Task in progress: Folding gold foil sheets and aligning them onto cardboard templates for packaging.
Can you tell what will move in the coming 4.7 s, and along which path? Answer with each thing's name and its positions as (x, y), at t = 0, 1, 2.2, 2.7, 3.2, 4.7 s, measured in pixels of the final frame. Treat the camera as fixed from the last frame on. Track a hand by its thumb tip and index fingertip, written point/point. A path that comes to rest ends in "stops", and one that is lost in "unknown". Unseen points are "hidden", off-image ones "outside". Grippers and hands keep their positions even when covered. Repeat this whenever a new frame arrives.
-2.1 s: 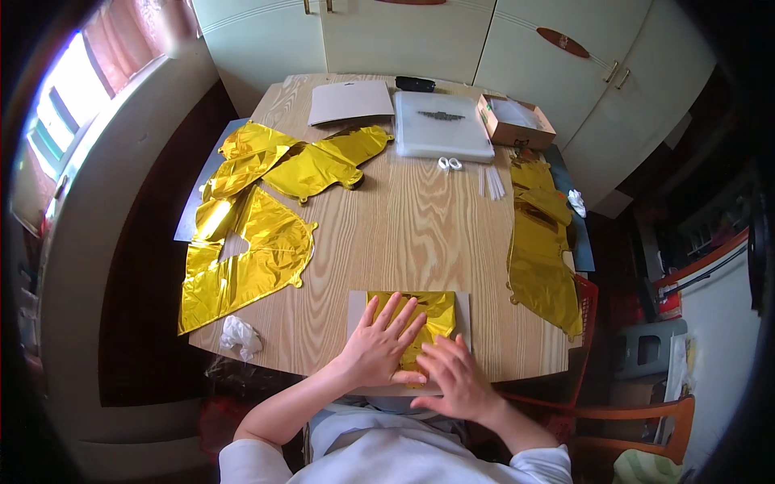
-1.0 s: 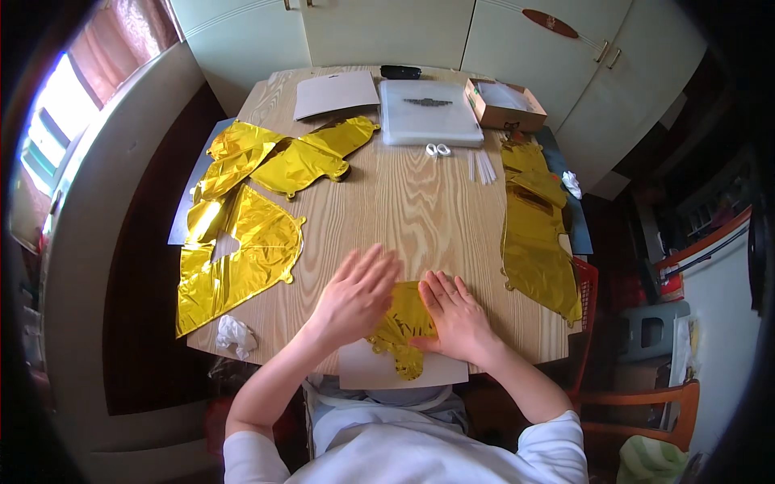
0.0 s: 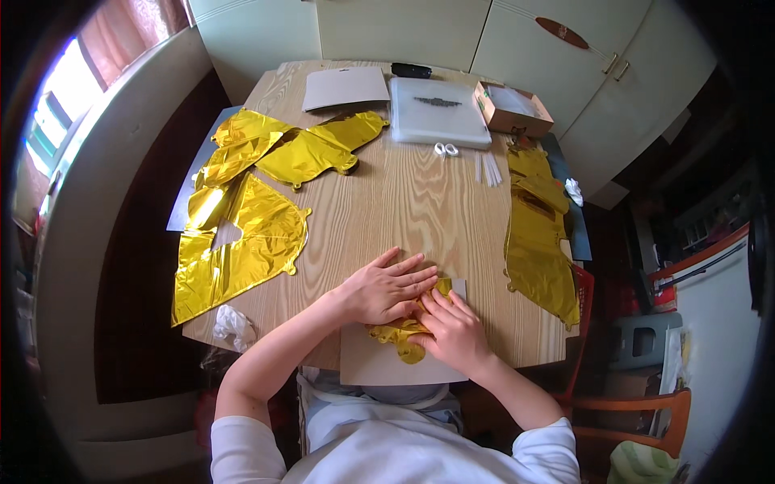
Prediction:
folded gold foil balloon: (404, 324) (404, 321) (408, 318) (414, 316) stops
right hand: (411, 338)/(420, 310) (421, 307)/(428, 311) (435, 314)/(435, 310) (412, 356)/(418, 348) (390, 347)/(401, 322) (410, 388)/(406, 368)

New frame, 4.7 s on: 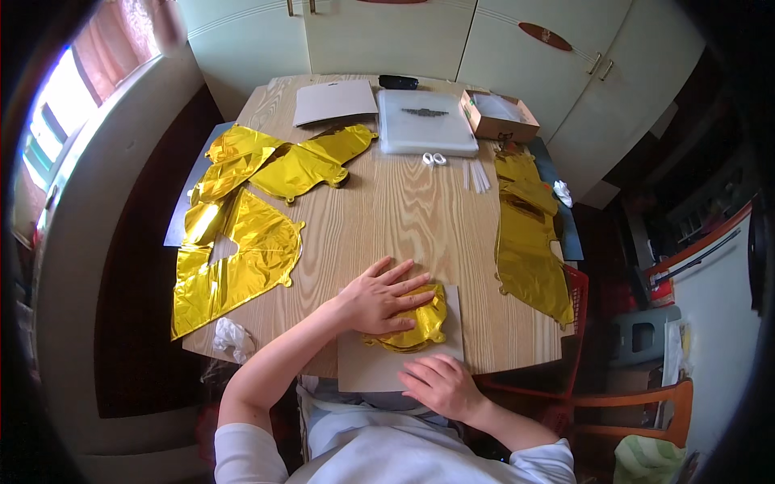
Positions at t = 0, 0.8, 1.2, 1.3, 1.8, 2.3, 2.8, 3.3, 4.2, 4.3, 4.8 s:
folded gold foil balloon: (412, 319) (403, 316) (402, 317) (406, 318) (405, 318) (405, 319) (397, 323) (395, 331) (409, 325) (412, 325) (410, 317)
left hand: (412, 324)/(433, 292) (418, 355)/(438, 328) (419, 356)/(440, 325) (419, 360)/(439, 322) (418, 364)/(433, 311) (419, 359)/(420, 299) (376, 338)/(359, 297) (375, 351)/(354, 308) (397, 337)/(395, 302) (410, 330)/(405, 293) (419, 340)/(414, 300)
right hand: (408, 393)/(404, 374) (419, 377)/(419, 361) (433, 309)/(429, 287) (437, 311)/(432, 288) (438, 304)/(438, 282) (432, 320)/(428, 292) (422, 346)/(427, 300) (426, 353)/(428, 311) (434, 345)/(430, 316) (435, 344)/(430, 315) (423, 378)/(422, 345)

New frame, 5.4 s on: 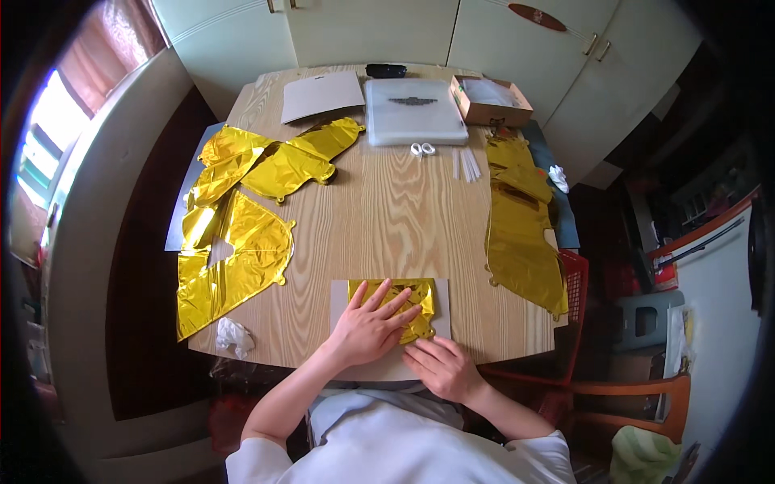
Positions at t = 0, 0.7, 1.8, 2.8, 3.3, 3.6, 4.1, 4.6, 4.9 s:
folded gold foil balloon: (395, 309) (395, 316) (295, 321) (384, 306) (390, 298) (390, 299) (391, 298) (388, 301) (366, 334)
cardboard backing card: (390, 339) (536, 336) (433, 268) (399, 296) (401, 294) (401, 296) (401, 297) (398, 301) (374, 330)
left hand: (401, 330)/(419, 305) (407, 356)/(408, 310) (271, 338)/(285, 328) (361, 309)/(383, 304) (368, 305)/(368, 284) (380, 324)/(361, 269) (386, 345)/(369, 273) (368, 345)/(343, 279) (344, 387)/(333, 384)
right hand: (418, 367)/(411, 355) (569, 366)/(563, 357) (447, 320)/(437, 305) (422, 302)/(420, 270) (411, 299)/(409, 257) (410, 300)/(410, 256) (418, 328)/(411, 257) (426, 335)/(409, 259) (409, 363)/(380, 287)

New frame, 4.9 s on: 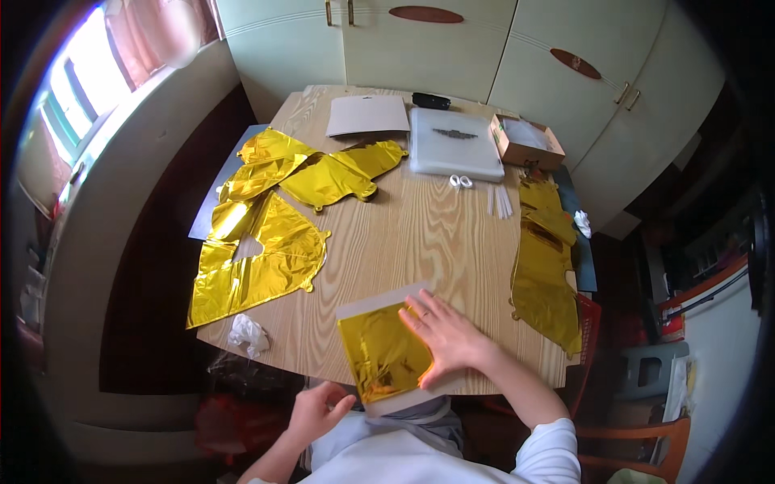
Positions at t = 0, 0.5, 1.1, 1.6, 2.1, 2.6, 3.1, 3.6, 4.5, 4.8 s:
folded gold foil balloon: (385, 352) (358, 371) (350, 372) (345, 372) (334, 368) (324, 347) (330, 344) (354, 354) stops
cardboard backing card: (395, 348) (372, 366) (361, 362) (358, 364) (347, 362) (336, 339) (341, 337) (359, 347) stops
clear plastic bag: hidden hidden (451, 143) (430, 107) (446, 236) (432, 252) (424, 268) (406, 270) (400, 284) (402, 289)
left hand: (353, 403)/(342, 398) (345, 394)/(355, 389) (340, 401)/(346, 409) (337, 399)/(342, 399) (326, 398)/(333, 386) (326, 378)/(331, 377) (337, 373)/(345, 375) (356, 382)/(367, 376) (359, 381)/(370, 377) (362, 384)/(373, 379)
right hand: (423, 386)/(405, 308) (399, 244)/(399, 214) (443, 161)/(444, 149) (447, 127)/(449, 129) (414, 261)/(414, 245) (418, 297)/(413, 277) (416, 305)/(412, 298) (393, 313)/(397, 310) (386, 335)/(390, 330) (382, 326)/(384, 320)

